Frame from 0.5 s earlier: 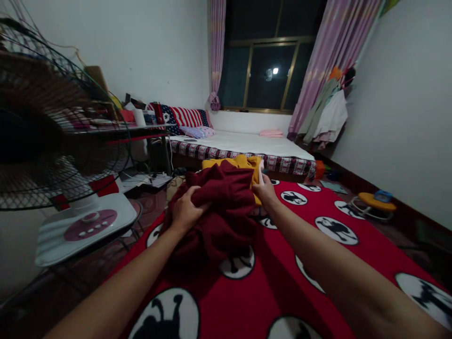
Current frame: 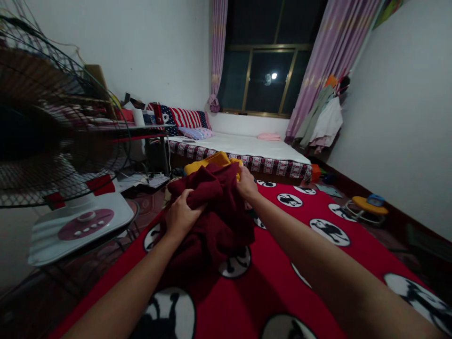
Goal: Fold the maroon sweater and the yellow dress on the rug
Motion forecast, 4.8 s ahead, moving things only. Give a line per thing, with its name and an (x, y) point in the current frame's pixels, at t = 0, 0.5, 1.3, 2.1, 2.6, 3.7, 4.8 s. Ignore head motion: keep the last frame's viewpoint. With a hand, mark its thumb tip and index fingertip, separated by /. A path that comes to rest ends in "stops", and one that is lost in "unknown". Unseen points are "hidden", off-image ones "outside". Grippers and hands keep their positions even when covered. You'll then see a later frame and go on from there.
maroon sweater: (215, 212) (212, 220) (244, 278) (247, 285) (253, 274) (363, 321) outside
yellow dress and clothes pile: (215, 162) (215, 162) (223, 183) (218, 181) (213, 179) (212, 184) (212, 184)
left hand: (206, 201)/(194, 192) (203, 215)/(200, 201) (223, 197)/(217, 181) (232, 180)/(224, 165) (248, 201)/(240, 179) (278, 257)/(269, 220) (261, 283)/(257, 275)
right hand: (228, 181)/(227, 173) (234, 186)/(224, 184) (294, 265)/(285, 249) (298, 264)/(288, 249) (298, 263)/(289, 248) outside outside/(361, 338)

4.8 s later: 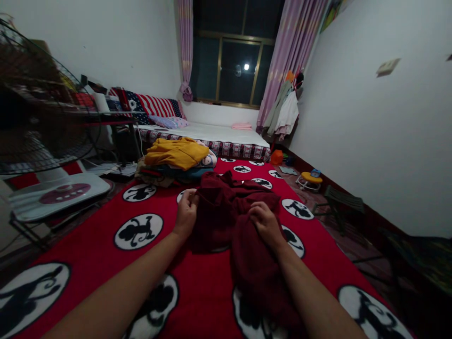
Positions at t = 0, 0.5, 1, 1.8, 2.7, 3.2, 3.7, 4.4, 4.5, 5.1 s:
maroon sweater: (233, 215) (262, 211) (235, 201) (235, 214) (237, 234) (241, 200) (238, 198) (237, 197) (238, 196) (236, 211)
left hand: (198, 194)/(198, 193) (160, 186)/(157, 179) (204, 212)/(215, 202) (178, 198)/(181, 195) (165, 202)/(160, 193) (214, 181)/(219, 176) (200, 206)/(211, 196) (191, 190)/(198, 188) (187, 189)/(196, 188) (200, 240)/(203, 242)

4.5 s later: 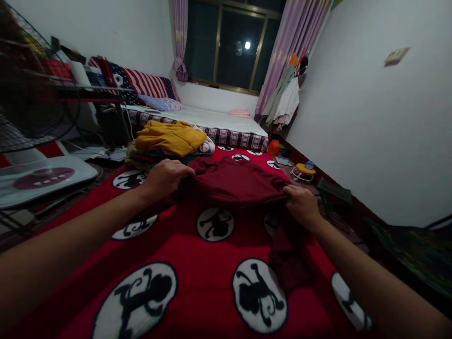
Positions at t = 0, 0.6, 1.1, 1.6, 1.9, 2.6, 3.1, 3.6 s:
maroon sweater: (237, 186) (235, 201) (241, 198) stops
left hand: (184, 177)/(194, 177) (199, 230)/(201, 233) (223, 220)/(226, 209) (217, 224)/(226, 210) (215, 225)/(227, 210) (217, 238)/(226, 212) (205, 238)/(216, 231) (180, 231)/(191, 227)
right hand: (287, 200)/(280, 199) (276, 230)/(266, 230) (278, 230)/(270, 228) (278, 233)/(271, 229) (278, 230)/(272, 227) (275, 231)/(270, 228) (291, 267)/(286, 260) (344, 238)/(334, 236)

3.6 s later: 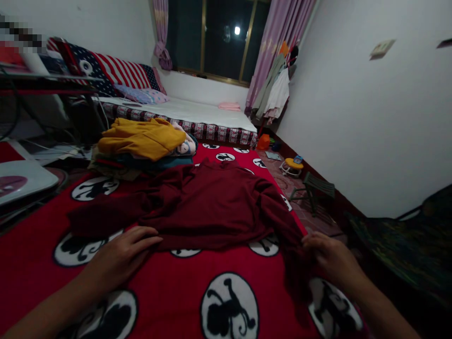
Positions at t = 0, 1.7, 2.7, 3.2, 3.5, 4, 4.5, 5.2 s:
maroon sweater: (219, 205) (216, 220) (225, 217) (223, 219) (223, 217) (226, 207) (220, 216) (212, 216)
right hand: (319, 246)/(310, 244) (275, 227)/(266, 225) (257, 169)/(257, 168) (234, 179)/(236, 171) (242, 179)/(246, 174) (240, 214)/(244, 196) (250, 231)/(258, 237) (216, 213)/(213, 206)

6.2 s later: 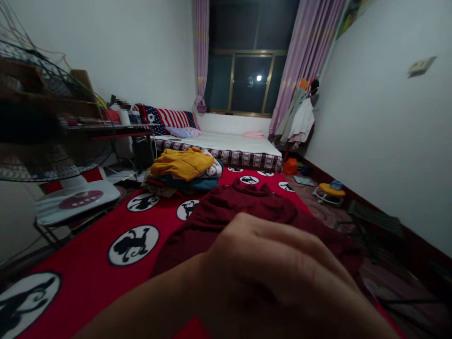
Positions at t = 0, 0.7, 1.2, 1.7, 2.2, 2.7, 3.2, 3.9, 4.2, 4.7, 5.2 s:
maroon sweater: (244, 207) (242, 228) (241, 239) (240, 236) (244, 238) (256, 236) (254, 229) (259, 239) stops

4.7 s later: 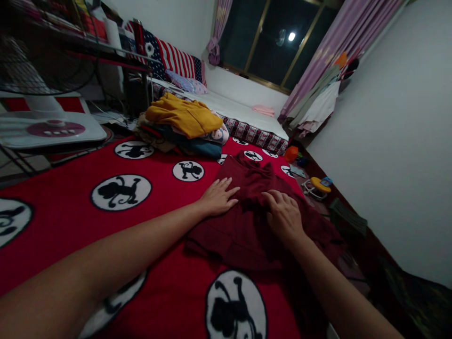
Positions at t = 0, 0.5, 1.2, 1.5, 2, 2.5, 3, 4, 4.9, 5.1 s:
maroon sweater: (256, 215) (254, 215) (265, 213) (263, 216) (264, 218) (267, 215) (256, 217) (266, 214) (256, 219) (257, 220)
left hand: (238, 201)/(239, 188) (238, 201)/(239, 188) (236, 208)/(235, 191) (240, 216)/(241, 201) (242, 212)/(244, 198) (243, 198)/(246, 188) (230, 191)/(229, 178) (254, 173)/(252, 166) (242, 160)/(239, 159) (251, 160)/(249, 153)
right hand: (270, 207)/(262, 195) (275, 202)/(265, 198) (244, 254)/(228, 251) (290, 218)/(281, 212) (304, 203)/(306, 205) (350, 161)/(331, 163) (266, 186)/(265, 184) (234, 209)/(234, 207) (260, 194)/(264, 190) (271, 192)/(270, 189)

